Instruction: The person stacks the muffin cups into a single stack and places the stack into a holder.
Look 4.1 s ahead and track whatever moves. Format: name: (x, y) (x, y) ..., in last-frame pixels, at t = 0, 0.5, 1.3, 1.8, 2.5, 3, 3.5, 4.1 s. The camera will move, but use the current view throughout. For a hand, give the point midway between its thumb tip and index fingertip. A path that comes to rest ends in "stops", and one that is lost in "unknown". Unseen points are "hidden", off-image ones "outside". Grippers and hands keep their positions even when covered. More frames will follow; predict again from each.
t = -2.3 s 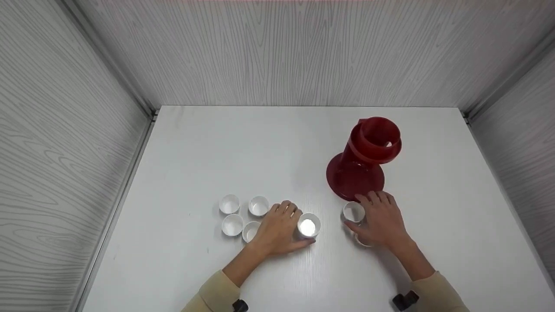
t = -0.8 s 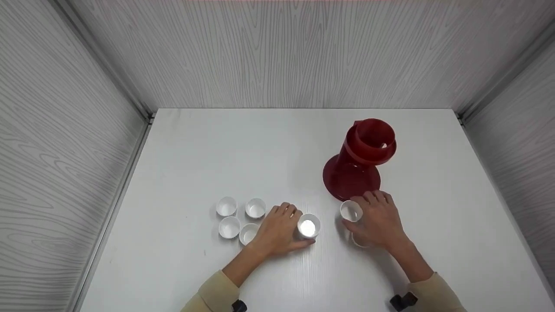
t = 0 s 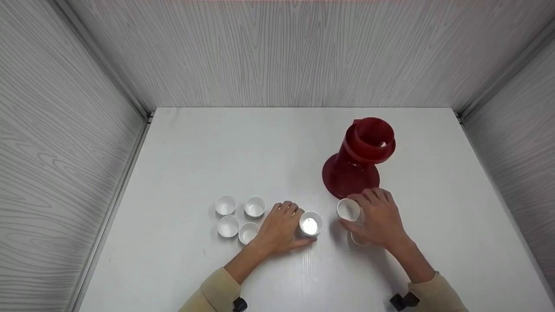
white muffin cup: (349, 211) (346, 212) (335, 215) (325, 217) (317, 219) (314, 221) stops
right hand: (341, 205) (337, 207) (326, 210) (316, 212) (308, 215) (306, 216) stops

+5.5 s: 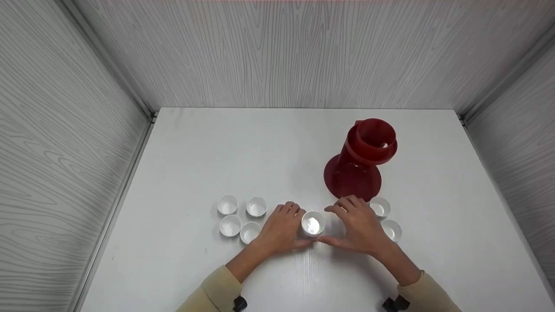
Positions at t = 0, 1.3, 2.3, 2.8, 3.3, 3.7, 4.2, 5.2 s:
white muffin cup: (366, 235) (366, 235) (362, 235) (362, 236) (362, 236) (360, 235) (354, 233) (343, 221)
right hand: (318, 219) (348, 229) (356, 231) (357, 232) (356, 231) (354, 230) (349, 228) (338, 217)

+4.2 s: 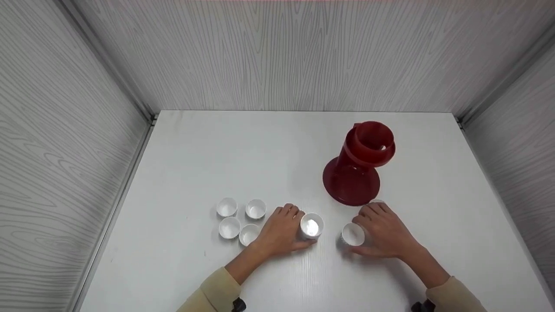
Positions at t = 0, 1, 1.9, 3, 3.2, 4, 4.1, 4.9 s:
white muffin cup: (353, 235) (342, 223) (331, 218) (318, 222) (317, 223) (314, 223) stops
right hand: (348, 230) (337, 219) (323, 215) (311, 217) (311, 218) (307, 219) stops

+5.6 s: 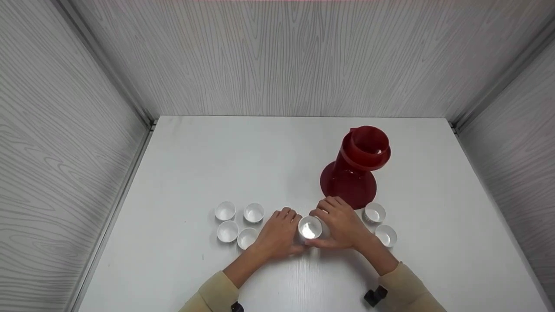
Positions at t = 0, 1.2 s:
right hand: (304, 224) (329, 220)

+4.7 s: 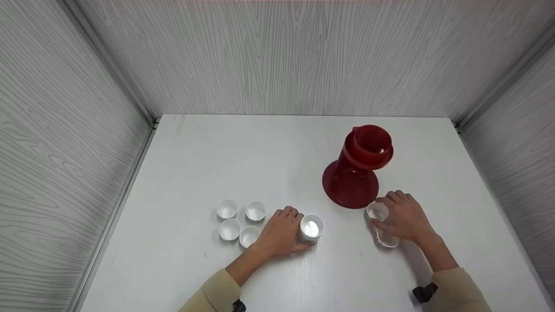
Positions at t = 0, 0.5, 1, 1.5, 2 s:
white muffin cup: (377, 212) (376, 212) (373, 213) (369, 214) (363, 215)
right hand: (370, 207) (369, 207) (363, 206) (358, 207) (353, 207)

